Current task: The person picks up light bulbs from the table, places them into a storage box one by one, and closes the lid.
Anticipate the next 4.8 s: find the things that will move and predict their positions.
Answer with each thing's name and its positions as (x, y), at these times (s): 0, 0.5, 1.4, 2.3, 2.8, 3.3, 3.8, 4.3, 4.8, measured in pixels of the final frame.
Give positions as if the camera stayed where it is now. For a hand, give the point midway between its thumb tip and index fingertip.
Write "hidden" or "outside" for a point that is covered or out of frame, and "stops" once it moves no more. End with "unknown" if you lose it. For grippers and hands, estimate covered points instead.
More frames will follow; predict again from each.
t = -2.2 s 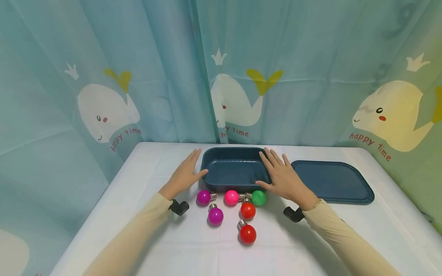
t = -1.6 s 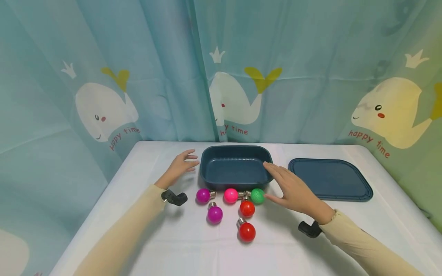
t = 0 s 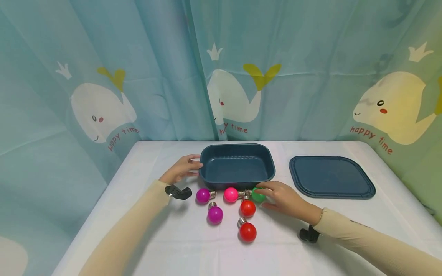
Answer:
green light bulb: (258, 195) (258, 194) (265, 197) (279, 195) (284, 178) (279, 159) (260, 146) (243, 140) (234, 142)
right hand: (259, 201) (257, 200) (263, 201) (279, 197) (284, 180) (279, 161) (261, 147) (243, 142) (234, 144)

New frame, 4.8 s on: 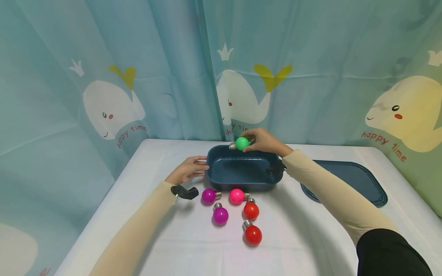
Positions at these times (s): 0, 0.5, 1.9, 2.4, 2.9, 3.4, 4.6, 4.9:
green light bulb: (242, 143) (232, 147) (222, 160) stops
right hand: (241, 146) (232, 149) (222, 162) (223, 162) (227, 160) (234, 156) (262, 190) (263, 206)

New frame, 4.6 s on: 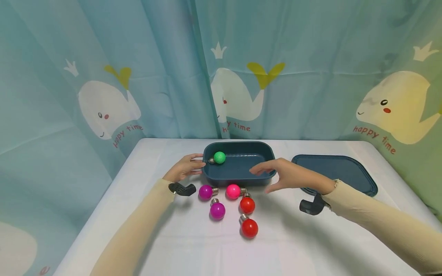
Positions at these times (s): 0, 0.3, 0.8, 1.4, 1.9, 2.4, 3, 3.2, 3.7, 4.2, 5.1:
red light bulb: (249, 227) (249, 227) (249, 227) (249, 227) (250, 228) (257, 223) (256, 223) (255, 224) (257, 224) (258, 223) (262, 224)
right hand: (256, 184) (258, 200) (253, 223) (247, 233) (247, 232) (256, 228) (253, 229) (251, 230) (253, 228) (255, 227) (260, 227)

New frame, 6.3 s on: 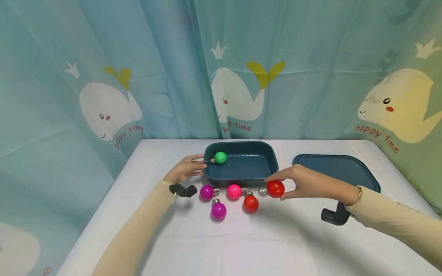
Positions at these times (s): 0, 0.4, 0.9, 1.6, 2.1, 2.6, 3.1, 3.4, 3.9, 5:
red light bulb: (274, 189) (271, 173) (265, 158) (254, 149) (249, 147) (245, 149) (242, 150) (241, 152) (239, 154) (237, 156)
right hand: (273, 193) (270, 176) (263, 161) (252, 151) (248, 149) (244, 150) (242, 152) (241, 153) (238, 155) (236, 158)

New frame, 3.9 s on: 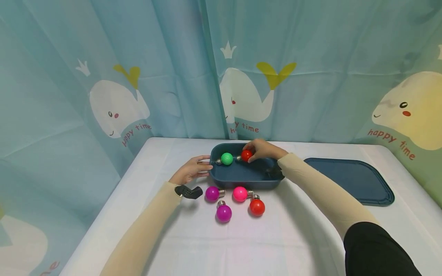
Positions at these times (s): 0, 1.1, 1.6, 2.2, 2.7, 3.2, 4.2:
right hand: (245, 157) (243, 159) (244, 159) (248, 158) (250, 154) (255, 151) (270, 164)

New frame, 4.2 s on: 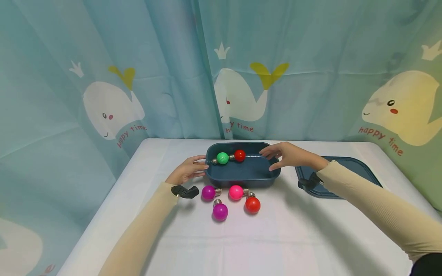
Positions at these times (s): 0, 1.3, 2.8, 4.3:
right hand: (265, 163) (258, 195) (255, 205) (256, 204)

